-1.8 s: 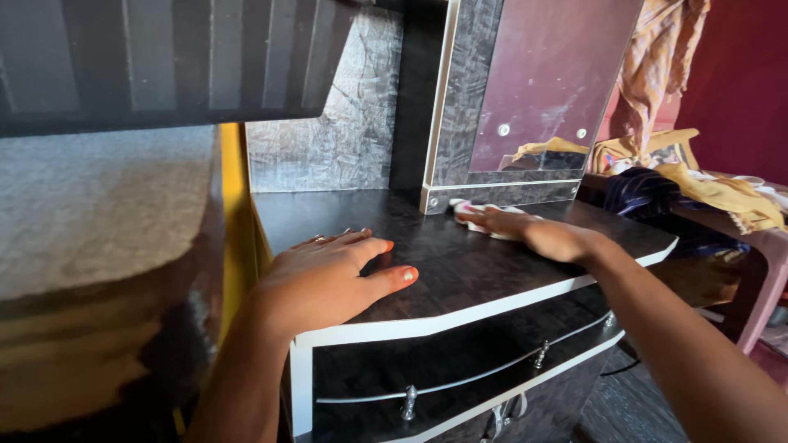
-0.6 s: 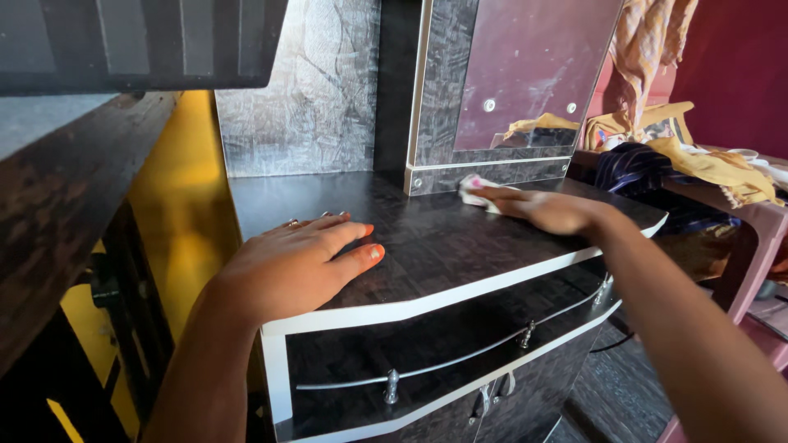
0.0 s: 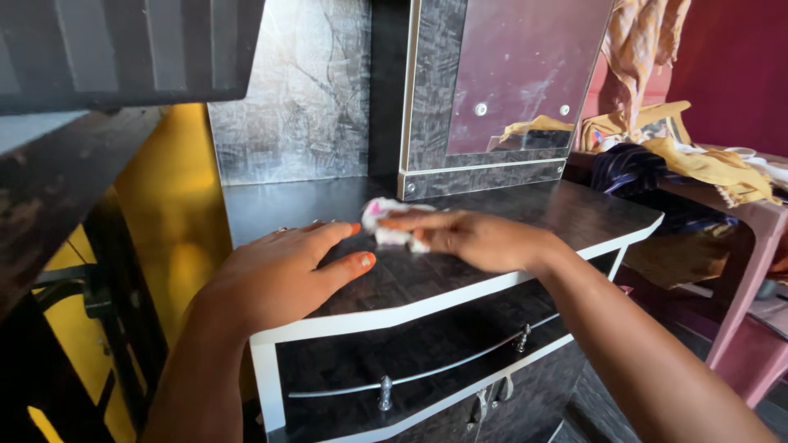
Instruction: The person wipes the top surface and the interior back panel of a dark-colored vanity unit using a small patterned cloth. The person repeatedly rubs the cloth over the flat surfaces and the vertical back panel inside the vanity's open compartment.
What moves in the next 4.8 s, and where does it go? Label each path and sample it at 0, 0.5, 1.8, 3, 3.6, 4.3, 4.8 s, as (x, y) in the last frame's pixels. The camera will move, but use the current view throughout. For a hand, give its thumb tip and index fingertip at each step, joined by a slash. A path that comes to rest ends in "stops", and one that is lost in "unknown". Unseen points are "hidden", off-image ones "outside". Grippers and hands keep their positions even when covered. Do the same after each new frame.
small white patterned cloth: (394, 225) (535, 235) (470, 201) (540, 184) (515, 197) (588, 203) (535, 180)
left hand: (371, 262)/(350, 226) (386, 247)/(380, 224) (474, 255)/(443, 214) (477, 253)/(445, 223) (582, 252)/(526, 181) (519, 241)/(503, 211) (524, 243)/(508, 213)
right hand: (425, 244)/(388, 229) (551, 251)/(514, 237) (478, 213)/(452, 199) (553, 193)/(541, 186) (530, 207)/(510, 196) (613, 215)/(591, 207) (549, 191)/(538, 180)

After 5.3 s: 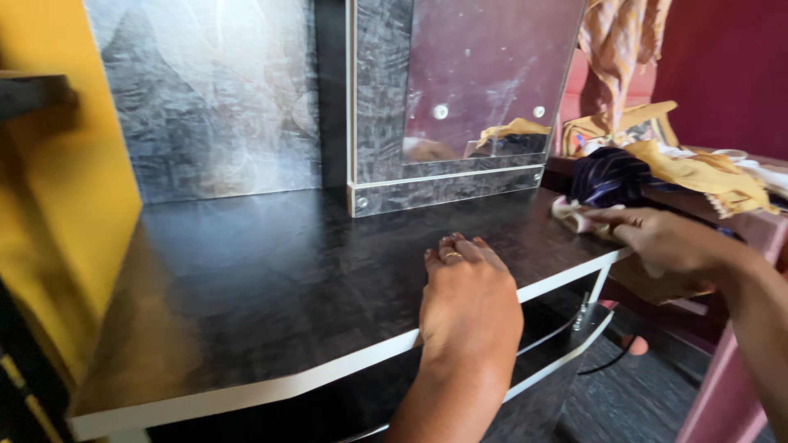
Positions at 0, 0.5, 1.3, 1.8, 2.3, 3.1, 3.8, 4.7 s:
small white patterned cloth: (576, 217) (507, 193) (577, 205) (502, 201) (540, 204) (538, 216) (531, 244) (462, 259)
left hand: (489, 275)/(470, 239) (484, 277)/(466, 238) (478, 272)/(463, 237) (480, 276)/(461, 240) (482, 275)/(460, 239) (483, 278)/(465, 239) (447, 323)/(439, 249) (283, 299)/(278, 279)
right hand: (596, 226)/(572, 218) (515, 205)/(500, 194) (583, 215)/(572, 207) (505, 214)/(483, 196) (545, 211)/(534, 202) (547, 223)/(520, 209) (538, 247)/(501, 229) (470, 270)/(435, 248)

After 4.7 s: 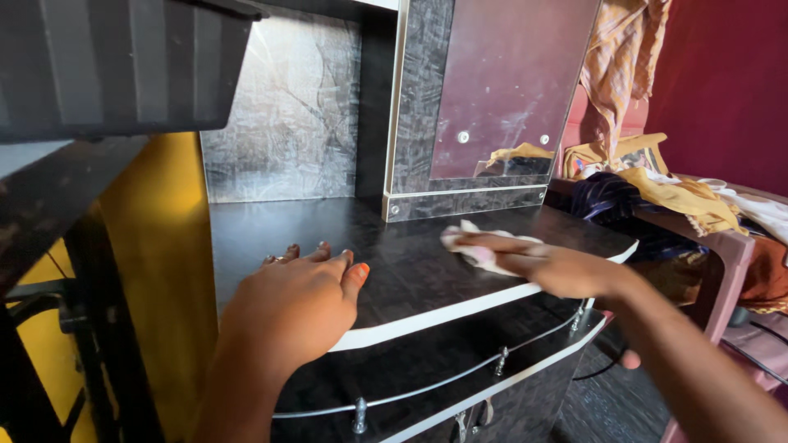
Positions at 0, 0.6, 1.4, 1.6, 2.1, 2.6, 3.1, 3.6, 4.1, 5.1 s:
small white patterned cloth: (483, 250) (438, 221) (437, 220) (397, 252) (464, 230) (403, 275) (438, 226) (442, 282) (397, 253) (350, 259)
left hand: (356, 268)/(341, 258) (344, 275)/(340, 260) (344, 278)/(340, 263) (343, 280)/(342, 263) (346, 280)/(343, 264) (348, 282)/(345, 263) (358, 279)/(342, 242) (401, 278)/(347, 230) (389, 267)/(345, 256) (365, 278)/(337, 249)
right hand: (490, 257)/(460, 242) (433, 237)/(418, 227) (421, 232)/(418, 221) (405, 263)/(379, 245) (451, 239)/(441, 228) (418, 290)/(383, 265) (414, 237)/(405, 229) (449, 294)/(413, 269) (402, 251)/(384, 229) (492, 245)/(487, 228)

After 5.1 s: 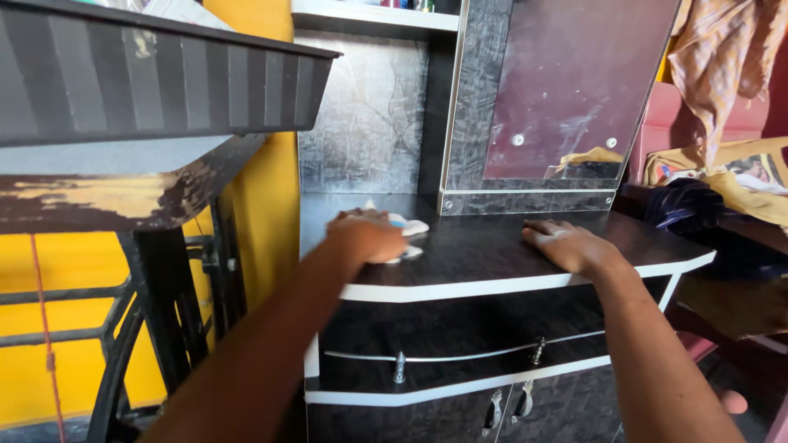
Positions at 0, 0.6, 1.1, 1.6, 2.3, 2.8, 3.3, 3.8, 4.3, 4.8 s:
small white patterned cloth: (396, 234) (449, 245) (357, 244) (444, 252) (402, 240) (420, 213) (411, 201) (334, 202) (401, 229) (410, 199)
left hand: (405, 247)/(388, 226) (454, 236)/(462, 228) (339, 252)/(360, 235) (442, 250)/(453, 235) (405, 236)/(415, 225) (415, 220)/(415, 220) (402, 214)/(404, 210) (329, 228)/(329, 223) (394, 238)/(395, 227) (396, 217)/(400, 210)
right hand: (527, 234)/(527, 220) (529, 233)/(529, 220) (530, 232)/(530, 218) (532, 235)/(530, 220) (526, 232)/(527, 218) (531, 240)/(526, 225) (535, 241)/(521, 228) (527, 235)/(524, 221) (559, 262)/(524, 229) (543, 248)/(524, 232)

